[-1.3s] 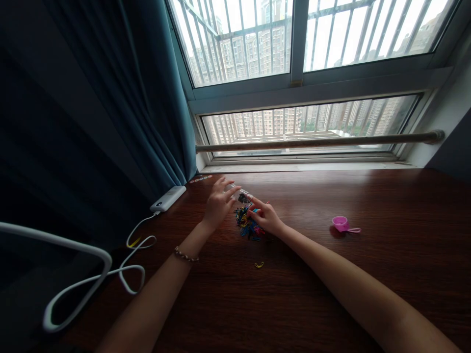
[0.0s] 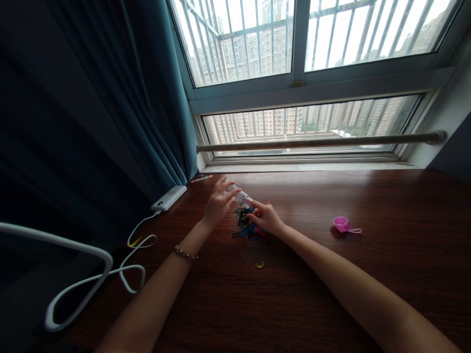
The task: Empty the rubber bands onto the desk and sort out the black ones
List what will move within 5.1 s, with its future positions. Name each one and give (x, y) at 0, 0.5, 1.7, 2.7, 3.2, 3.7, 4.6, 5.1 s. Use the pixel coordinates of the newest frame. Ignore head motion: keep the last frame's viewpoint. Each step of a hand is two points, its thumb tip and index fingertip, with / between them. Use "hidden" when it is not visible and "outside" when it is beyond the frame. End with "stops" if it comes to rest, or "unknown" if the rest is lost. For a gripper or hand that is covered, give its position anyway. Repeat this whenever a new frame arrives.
clear plastic bottle: (233, 191) (233, 191) (239, 204) (311, 232) (308, 231) (307, 237) stops
pink bottle cap with loop: (341, 224) (341, 224) (341, 224) (343, 224) (335, 229) (329, 238) (328, 236) (330, 240)
yellow rubber band: (260, 265) (260, 265) (257, 219) hidden hidden hidden hidden hidden
left hand: (233, 197)/(241, 190) (231, 197)/(241, 190) (242, 206)/(240, 189) (304, 238)/(297, 221) (299, 238)/(293, 221) (301, 244)/(298, 225) stops
right hand: (248, 216)/(245, 199) (250, 209)/(248, 210) (257, 222)/(254, 226) (338, 226)/(342, 209) (330, 236)/(330, 221) (326, 247)/(324, 228) (329, 243)/(329, 214) (326, 248)/(326, 217)

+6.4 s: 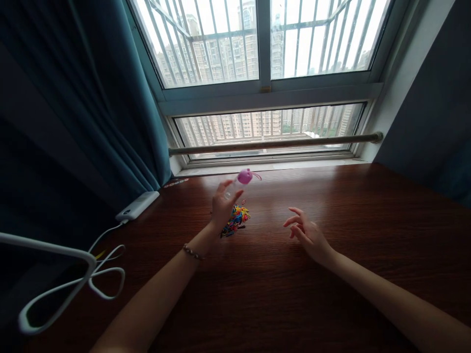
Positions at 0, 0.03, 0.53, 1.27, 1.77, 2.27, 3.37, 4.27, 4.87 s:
pink bottle cap with loop: (245, 176) (240, 171) (237, 170) stops
left hand: (242, 190)/(234, 183) (241, 187)/(234, 180) (243, 183)/(238, 183) (247, 187)/(237, 186) (246, 185)/(233, 180) (289, 327)/(303, 290) (304, 314)/(320, 314) (305, 314)/(325, 306) (302, 304)/(309, 292)
right hand: (291, 226)/(289, 211) (290, 226)/(289, 212) (287, 230)/(284, 217) (285, 233)/(282, 219) (285, 234)/(281, 220) (283, 320)/(257, 287) (291, 311)/(273, 307) (298, 316)/(274, 298) (234, 192)/(242, 177)

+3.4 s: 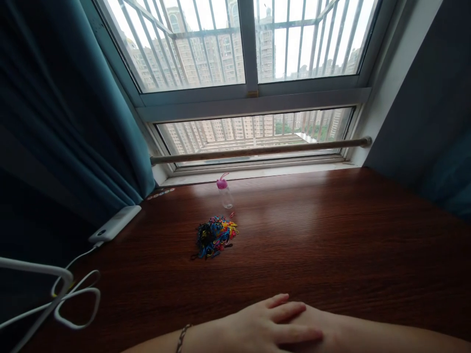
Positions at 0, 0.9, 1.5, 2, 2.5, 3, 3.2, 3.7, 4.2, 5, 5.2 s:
clear plastic bottle: (225, 197) (225, 197) (226, 197) (270, 193) (303, 201) stops
pink bottle cap with loop: (222, 183) (222, 183) (222, 185) (270, 179) (306, 188) stops
pile of colorful rubber bands: (215, 236) (215, 236) (215, 236) (215, 236) (215, 236) (215, 236) (221, 233) (251, 223) (259, 227) stops
left hand: outside outside/(315, 350) (290, 346)/(298, 328) (286, 334)/(296, 323) (285, 323)/(298, 316) (225, 239)/(213, 219) (221, 234)/(209, 218) (268, 225)/(262, 207) (244, 210)/(236, 200) (243, 217)/(248, 213) (240, 213)/(242, 207)
right hand: (279, 352)/(258, 352) outside/(259, 345) (221, 206)/(230, 189) (266, 200)/(271, 191) (298, 209)/(303, 200) (304, 210)/(318, 196) (291, 226)/(295, 210) (285, 233)/(283, 220) (280, 237)/(277, 226) (277, 241)/(275, 224) (277, 233)/(275, 218)

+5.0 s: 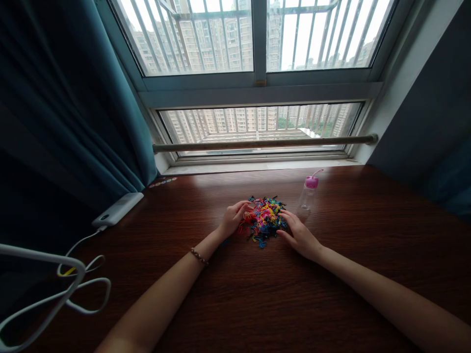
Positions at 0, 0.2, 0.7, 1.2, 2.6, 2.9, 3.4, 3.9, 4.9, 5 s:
left hand: (247, 207)/(252, 204) (244, 203)/(246, 198) (253, 196)/(253, 195) (253, 196)/(253, 195) (250, 241)/(244, 238) (249, 238)/(246, 238) (249, 233)/(249, 234) (250, 230)/(250, 227) (255, 242)/(257, 239) (251, 235)/(255, 232)
right hand: (280, 231)/(278, 215) (280, 224)/(279, 209) (277, 196)/(273, 197) (275, 204)/(272, 206) (267, 222)/(266, 219) (274, 214)/(271, 215) (276, 218)/(274, 215) (279, 229)/(279, 229) (278, 238)/(273, 236) (278, 237)/(277, 239)

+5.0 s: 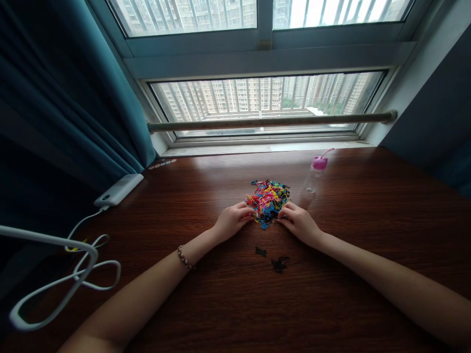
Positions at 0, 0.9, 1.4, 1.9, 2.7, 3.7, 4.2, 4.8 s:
left hand: (252, 217)/(257, 214) (257, 221)/(258, 217) (274, 276)/(281, 278) (273, 281)/(276, 285) (252, 205)/(253, 205) (251, 199)/(250, 202) (259, 214)/(259, 218) (250, 206)/(251, 206)
right hand: (280, 219)/(279, 221) (282, 274)/(275, 267) unknown

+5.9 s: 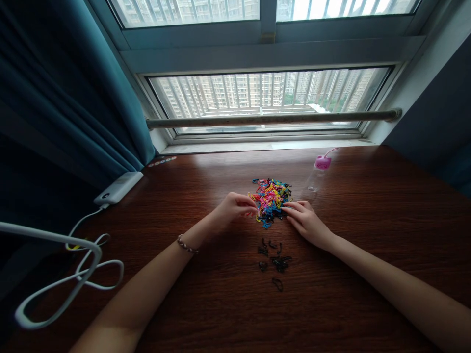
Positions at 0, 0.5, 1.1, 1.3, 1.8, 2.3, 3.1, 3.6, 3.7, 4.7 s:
left hand: (257, 212)/(257, 213) (244, 204)/(243, 204) (243, 201)/(242, 201) (239, 197)/(238, 197) (238, 196)/(236, 194) (253, 212)/(255, 212) (252, 208)/(253, 210) (263, 221)/(268, 221) (265, 225)/(271, 225) (274, 257)/(276, 255)
right hand: (290, 218)/(281, 210) (295, 211)/(289, 207) (295, 212)/(294, 212) (295, 211)/(294, 211) (290, 220)/(287, 219) (285, 257)/(278, 250) (285, 226)/(274, 220) (296, 212)/(284, 217) (298, 212)/(285, 220) (294, 216)/(286, 221)

